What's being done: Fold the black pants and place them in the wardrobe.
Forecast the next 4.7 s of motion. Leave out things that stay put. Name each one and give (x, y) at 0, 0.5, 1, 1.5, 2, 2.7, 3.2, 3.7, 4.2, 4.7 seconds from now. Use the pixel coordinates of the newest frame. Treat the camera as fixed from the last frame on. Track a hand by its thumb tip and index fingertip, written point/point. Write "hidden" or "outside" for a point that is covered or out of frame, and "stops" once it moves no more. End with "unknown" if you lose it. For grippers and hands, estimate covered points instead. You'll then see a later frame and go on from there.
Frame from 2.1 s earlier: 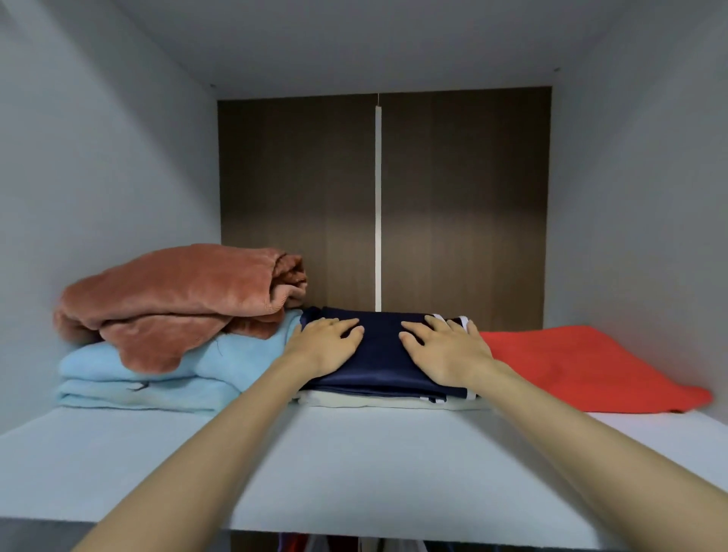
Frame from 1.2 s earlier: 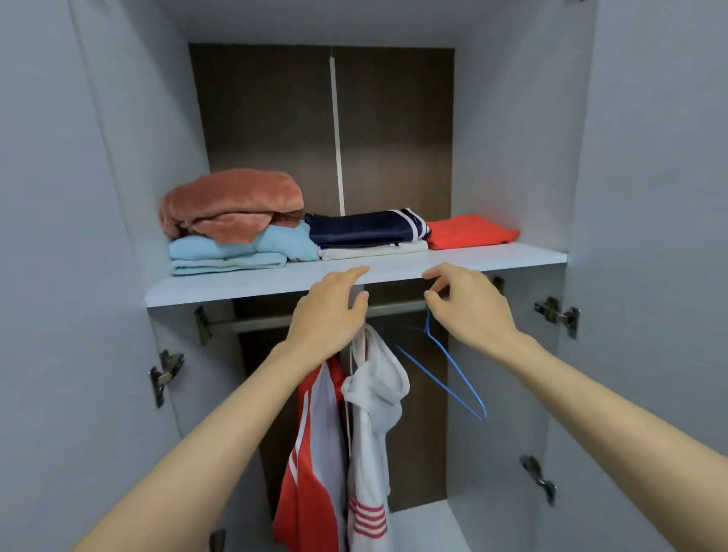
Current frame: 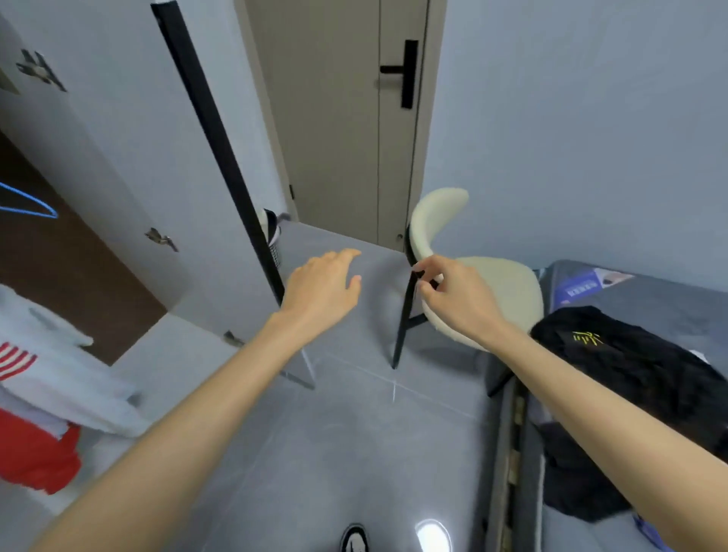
black pants with yellow UFO print: (620, 393) (620, 393) (620, 393) (620, 393) (620, 393) (655, 395) (659, 379) (562, 325) (436, 325) (461, 391)
left hand: (357, 269)/(356, 240) (493, 302)/(502, 287) (586, 329)/(597, 320) (676, 358)/(690, 354) (718, 400)/outside (718, 400)/outside (682, 329)/(671, 321) (553, 254)/(566, 255) (461, 272)/(476, 274) (441, 320)/(451, 331)
right hand: (422, 281)/(414, 268) (562, 351)/(558, 338) (652, 402)/(652, 394) (716, 437)/(727, 443) (709, 452)/(723, 467) outside outside (594, 265)/(591, 269) (496, 313)/(497, 310) (510, 358)/(512, 348)

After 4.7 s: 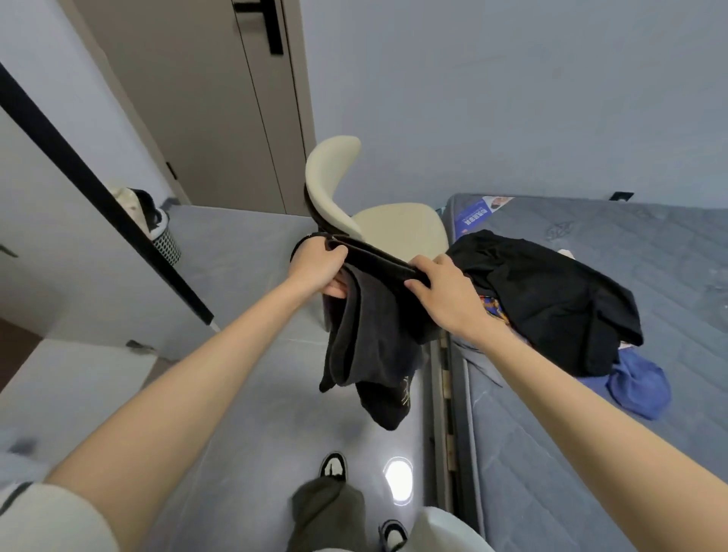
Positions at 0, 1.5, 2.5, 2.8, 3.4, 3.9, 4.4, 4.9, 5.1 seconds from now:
black pants with yellow UFO print: (375, 324) (271, 420) (317, 413) (360, 403) (418, 296) (427, 231) (423, 161) (434, 87) (433, 129)
left hand: (335, 256)/(348, 265) (242, 357)/(263, 359) (240, 325)/(250, 328) (295, 338)/(299, 328) (398, 251)/(386, 240) (407, 195)/(406, 182) (408, 97)/(405, 90) (411, 68)/(415, 40) (412, 113)/(416, 90)
right hand: (406, 276)/(407, 267) (294, 467)/(309, 362) (354, 378)/(373, 367) (393, 352)/(413, 341) (463, 267)/(462, 248) (461, 191)/(463, 184) (458, 97)/(459, 90) (467, 80)/(466, 62) (464, 130)/(464, 116)

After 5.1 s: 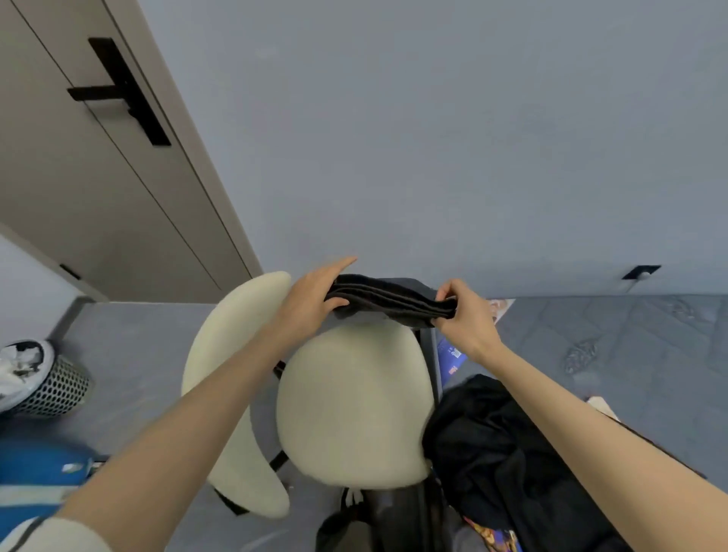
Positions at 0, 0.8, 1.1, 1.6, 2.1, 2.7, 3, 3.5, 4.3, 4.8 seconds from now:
black pants with yellow UFO print: (390, 298) (387, 423) (385, 417) (384, 416) (380, 414) (369, 423) (362, 407) (364, 411) (372, 427) (385, 545)
left hand: (347, 298)/(351, 255) (366, 464)/(357, 452) (357, 421)/(348, 412) (376, 522)/(374, 461) (353, 467)/(363, 446) (324, 389)/(313, 393) (350, 388)/(351, 372) (332, 392)/(310, 383) (334, 405)/(318, 415) (324, 537)/(307, 537)
right hand: (442, 323)/(439, 305) (433, 467)/(437, 441) (419, 421)/(430, 404) (401, 492)/(403, 458) (426, 473)/(402, 445) (405, 399)/(416, 384) (377, 399)/(372, 385) (385, 401)/(411, 379) (390, 398)/(413, 372) (404, 511)/(432, 463)

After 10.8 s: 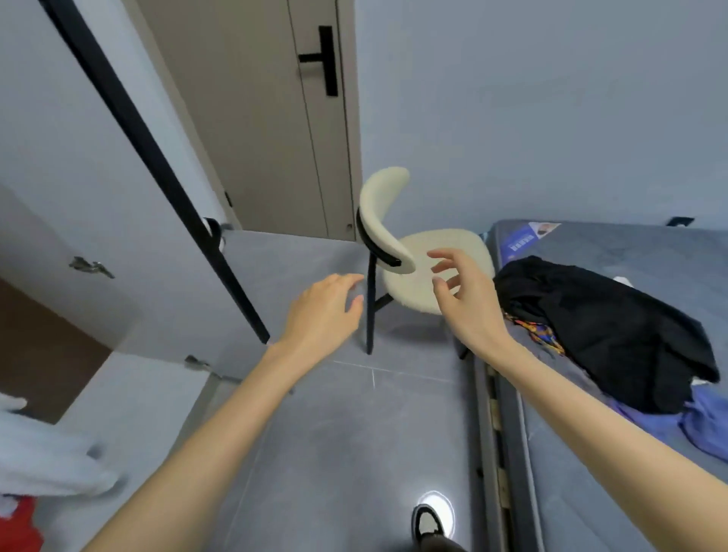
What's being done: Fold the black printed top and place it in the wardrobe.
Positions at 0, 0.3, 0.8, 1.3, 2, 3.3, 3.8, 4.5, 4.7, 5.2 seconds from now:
black top with teddy bear print: (603, 328) (603, 328) (603, 328) (603, 328) (603, 328) (608, 286) (617, 177) (649, 121) (627, 191) (631, 308)
left hand: (359, 291)/(363, 270) (476, 301)/(483, 283) (599, 292)/(606, 284) (613, 312)/(620, 303) (548, 273)/(541, 263) (565, 247)/(549, 242) (560, 114)/(558, 111) (595, 106)/(602, 102) (591, 199)/(606, 189) (617, 378)/(620, 375)
right hand: (439, 278)/(430, 254) (560, 337)/(554, 317) (660, 358)/(654, 347) (674, 366)/(677, 362) (603, 277)/(604, 269) (655, 273)/(657, 270) (673, 132)/(682, 123) (722, 122)/outside (705, 217)/(708, 205) outside

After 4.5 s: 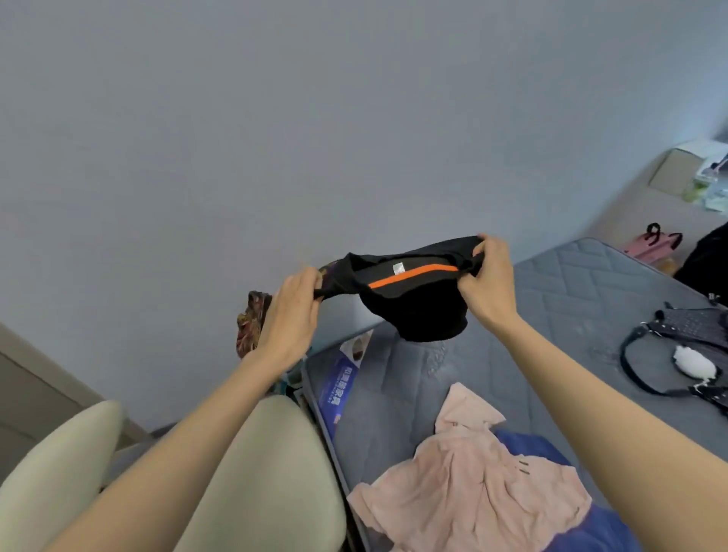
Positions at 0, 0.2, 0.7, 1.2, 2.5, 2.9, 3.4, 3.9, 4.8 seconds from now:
black top with teddy bear print: (392, 290) (413, 369) (495, 510) outside (418, 468) (449, 493) (492, 509) (485, 495) (532, 498)
left hand: (313, 295)/(317, 293) (379, 413)/(390, 386) outside outside (307, 449)/(308, 449) (407, 438)/(406, 434) (533, 550)/(549, 533) (554, 548)/(565, 528) (596, 532)/(581, 507)
right hand: (471, 276)/(471, 260) (514, 390)/(509, 375) outside outside (336, 495)/(332, 499) (428, 532)/(420, 527) outside outside outside

